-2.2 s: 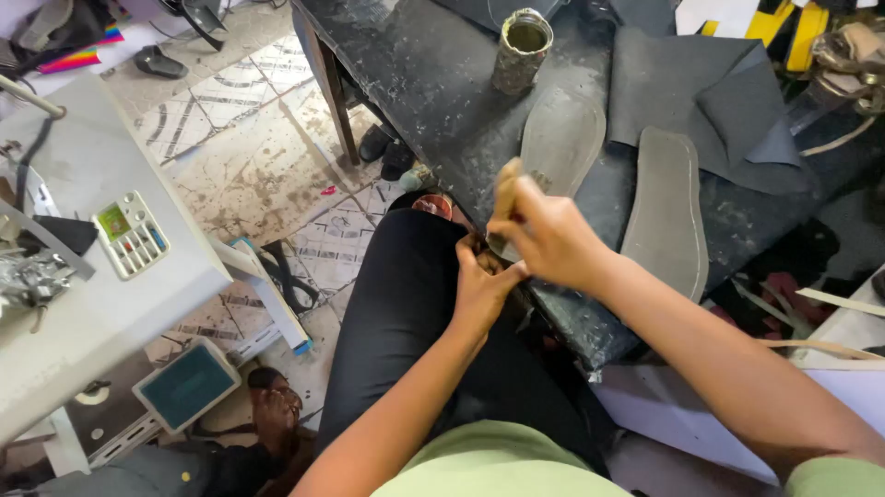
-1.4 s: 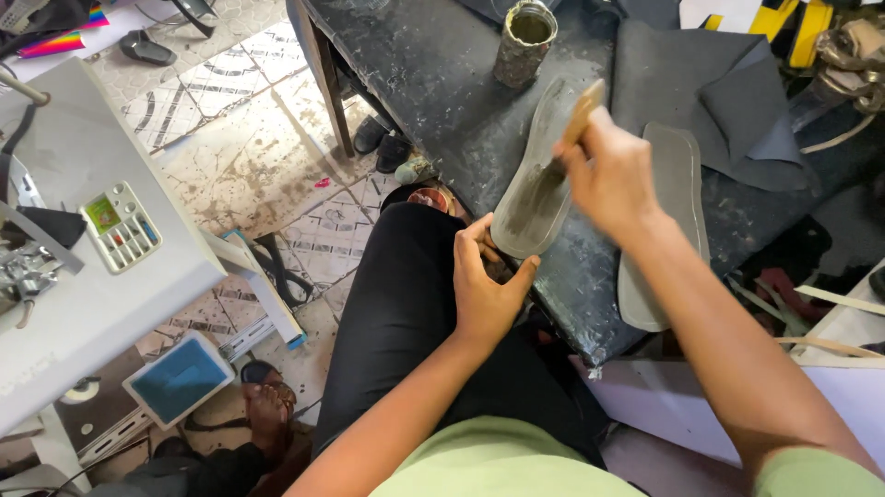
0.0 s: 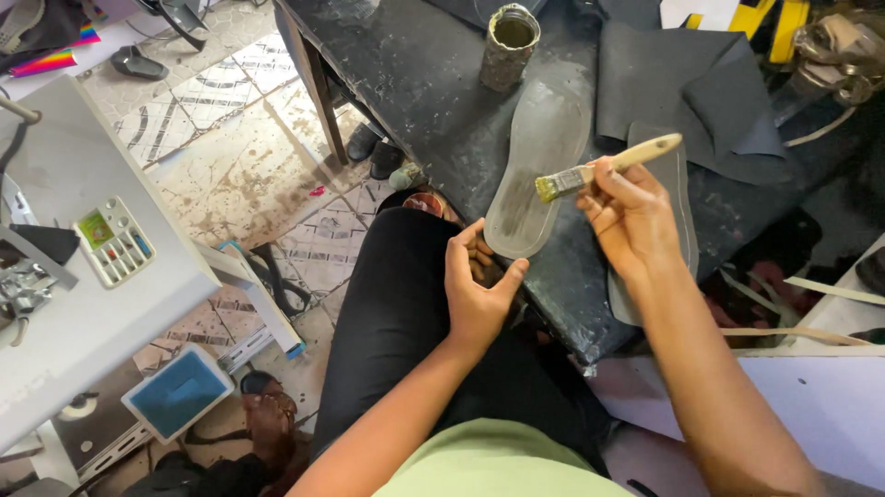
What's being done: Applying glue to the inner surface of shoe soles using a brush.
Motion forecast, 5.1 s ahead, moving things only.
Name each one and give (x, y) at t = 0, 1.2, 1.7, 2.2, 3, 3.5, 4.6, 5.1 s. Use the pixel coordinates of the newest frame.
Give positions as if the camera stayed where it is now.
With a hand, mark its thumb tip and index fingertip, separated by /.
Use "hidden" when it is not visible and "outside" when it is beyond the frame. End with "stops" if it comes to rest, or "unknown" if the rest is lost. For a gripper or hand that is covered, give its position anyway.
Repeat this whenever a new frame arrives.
wooden-handled glue brush: (606, 167) (594, 249) (579, 268) (589, 262) (572, 301) (577, 299) (569, 263) (527, 275)
grey shoe sole: (539, 166) (553, 167) (551, 174) (559, 187) (550, 187) (556, 191) (549, 195) (544, 201)
left hand: (526, 263)/(485, 223) (487, 200)/(511, 188) (478, 200)/(526, 188) (474, 213)/(529, 200) (465, 218)/(522, 204) (465, 219)/(522, 203) (472, 228)/(518, 203) (451, 227)/(513, 200)
right hand: (604, 164)/(600, 164) (621, 242)/(610, 237) (577, 284)/(585, 250) (593, 282)/(597, 251) (583, 323)/(584, 290) (587, 324)/(589, 291) (574, 281)/(578, 239) (533, 301)/(535, 258)

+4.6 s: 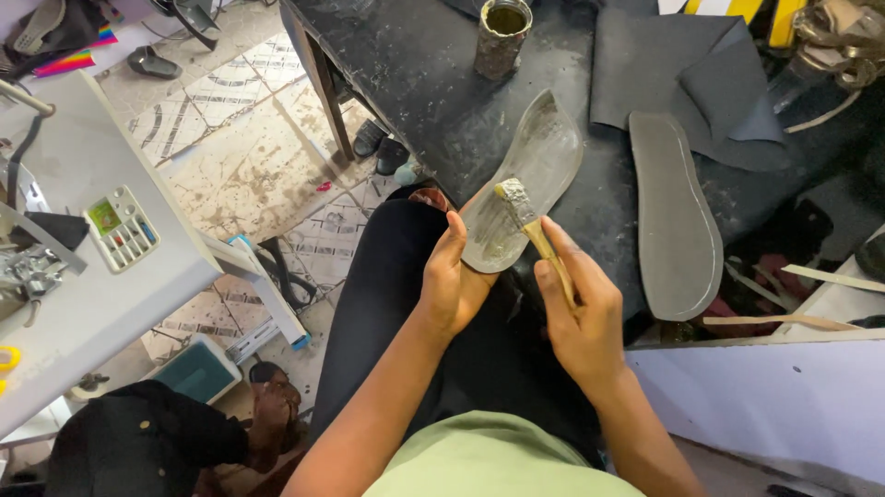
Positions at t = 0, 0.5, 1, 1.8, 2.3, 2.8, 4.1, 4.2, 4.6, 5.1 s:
wooden-handled glue brush: (541, 243) (502, 257) (507, 257) (518, 222) (528, 208) (519, 227) (504, 266) (507, 278) (527, 297) (540, 258)
left hand: (448, 212)/(496, 188) (428, 211)/(492, 186) (448, 214)/(495, 190) (463, 221)/(499, 198) (469, 223)/(504, 201) (462, 221)/(504, 203) (404, 218)/(506, 196) (406, 222)/(507, 198) (406, 220)/(507, 195) (450, 211)/(509, 194)
right hand: (545, 260)/(549, 220) (508, 283)/(509, 240) (511, 284)/(515, 243) (518, 243)/(524, 215) (528, 219)/(534, 190) (518, 249)/(523, 217) (509, 300)/(512, 256) (515, 309)/(515, 263) (537, 321)/(530, 278) (538, 284)/(544, 258)

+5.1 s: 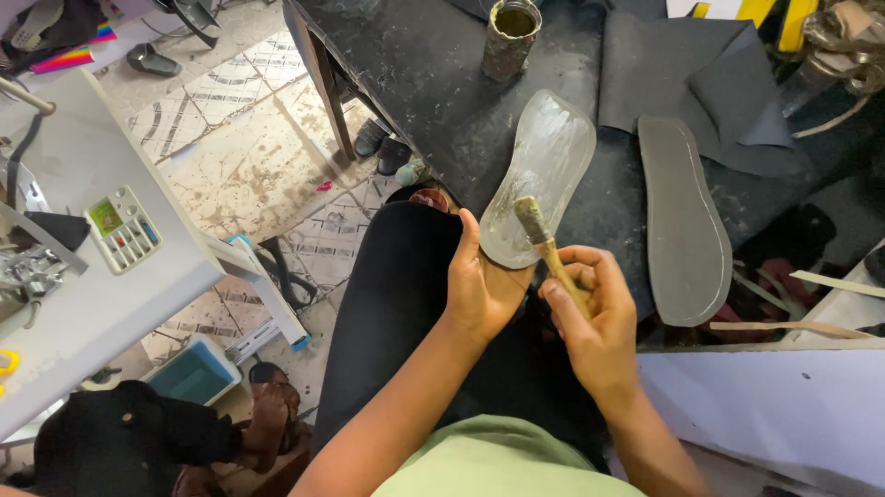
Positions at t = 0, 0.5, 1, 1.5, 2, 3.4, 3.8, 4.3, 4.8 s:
wooden-handled glue brush: (552, 258) (533, 260) (601, 296) (735, 34) outside outside outside outside outside
grey shoe sole: (539, 179) (545, 178) (544, 181) (536, 188) (523, 187) (523, 185) (517, 180) (523, 177) (543, 188)
left hand: (461, 210)/(520, 194) (470, 209)/(529, 190) (471, 205)/(524, 190) (483, 222)/(485, 196) (498, 236)/(452, 196) (525, 274)/(459, 211) (512, 263)/(456, 221) (520, 262)/(451, 199) (537, 265)/(480, 210)
right hand: (550, 284)/(556, 258) (545, 287)/(542, 242) (623, 322)/(606, 294) (761, 61)/(773, 46) outside outside outside unknown

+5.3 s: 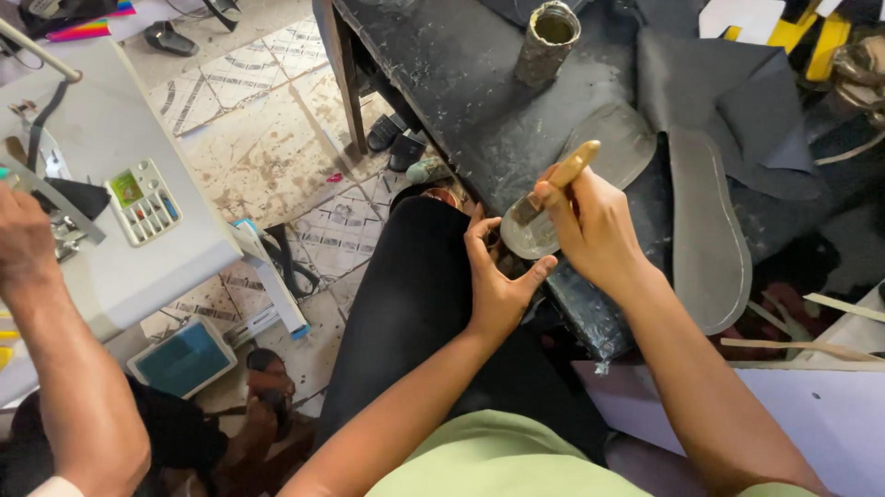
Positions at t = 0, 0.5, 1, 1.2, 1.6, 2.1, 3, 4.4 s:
wooden-handled glue brush: (556, 181) (526, 195) (515, 193) (503, 203) (509, 212) (510, 229) (542, 231) (577, 194)
left hand: (553, 260)/(501, 221) (548, 260)/(501, 233) (547, 260)/(500, 235) (546, 259)/(499, 236) (547, 257)/(498, 232) (547, 259)/(499, 232) (538, 269)/(499, 233) (499, 238)/(499, 240)
right hand: (542, 186)/(548, 183) (514, 211)/(519, 199) (505, 214)/(509, 202) (500, 216)/(503, 204) (506, 232)/(510, 225) (512, 246)/(517, 236) (538, 252)/(540, 243) (568, 211)/(574, 204)

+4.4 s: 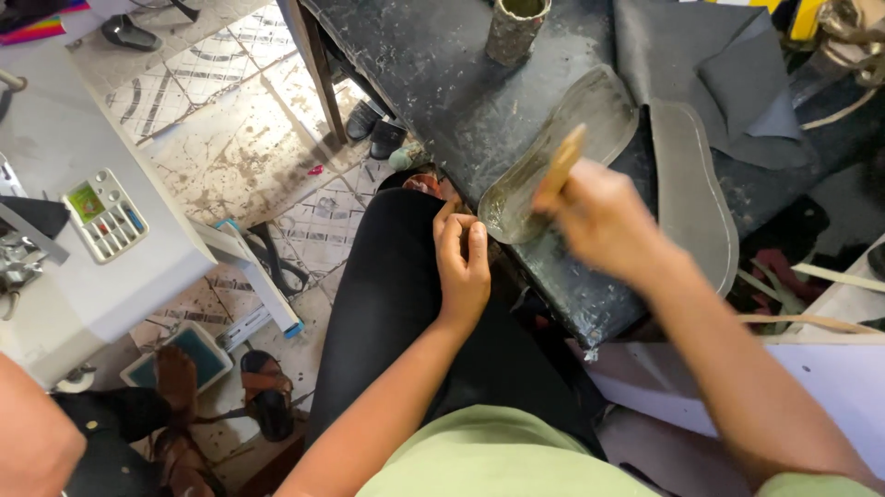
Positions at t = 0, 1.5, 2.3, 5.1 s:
wooden-handled glue brush: (555, 177) (540, 141) (534, 147) outside
grey shoe sole: (559, 156) (559, 156) (559, 156) (497, 173)
left hand: (479, 226)/(480, 228) (483, 226)/(484, 230) (483, 225)/(485, 230) (402, 225)/(426, 226)
right hand: (546, 195)/(552, 187) (526, 138)/(546, 139) (511, 177)/(526, 167) outside

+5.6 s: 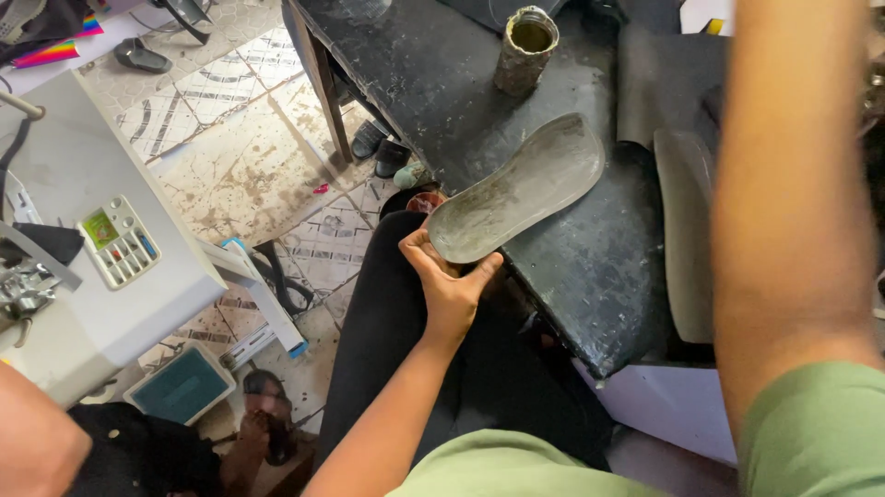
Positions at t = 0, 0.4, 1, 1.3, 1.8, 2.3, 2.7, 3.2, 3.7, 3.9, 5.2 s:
wooden-handled glue brush: (583, 35) (597, 61) (620, 107) (604, 150) (597, 129) (597, 119) (588, 112) (602, 121) (605, 136) (604, 126) (581, 164)
grey shoe sole: (514, 191) (512, 183) (488, 189) (483, 188) (484, 190) (481, 192) (480, 193) (481, 192) (477, 195) (479, 196) (477, 204)
left hand: (498, 255)/(440, 231) (491, 240)/(434, 218) (439, 229)/(403, 176) (435, 228)/(401, 178) (437, 227)/(398, 178) (440, 240)/(401, 181) (439, 241)/(400, 182) (441, 245)/(402, 183) (441, 248)/(399, 186) (442, 250)/(402, 188) (364, 244)/(410, 199)

